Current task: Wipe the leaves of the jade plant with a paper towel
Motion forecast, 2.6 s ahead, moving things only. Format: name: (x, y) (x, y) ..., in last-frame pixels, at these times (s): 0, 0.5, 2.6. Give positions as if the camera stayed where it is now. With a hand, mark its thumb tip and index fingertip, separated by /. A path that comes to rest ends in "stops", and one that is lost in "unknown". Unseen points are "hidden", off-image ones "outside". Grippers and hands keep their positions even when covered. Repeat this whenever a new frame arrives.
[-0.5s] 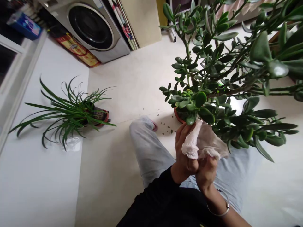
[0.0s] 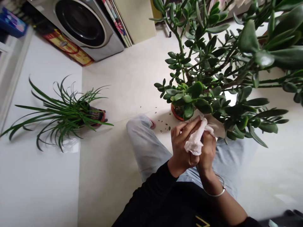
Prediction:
white paper towel: (201, 132) (210, 122) (195, 129)
left hand: (204, 155)/(203, 120) (209, 127)/(205, 110) (188, 107)/(191, 105)
right hand: (203, 133)/(194, 132) (206, 129)/(193, 129) (194, 136)/(188, 136)

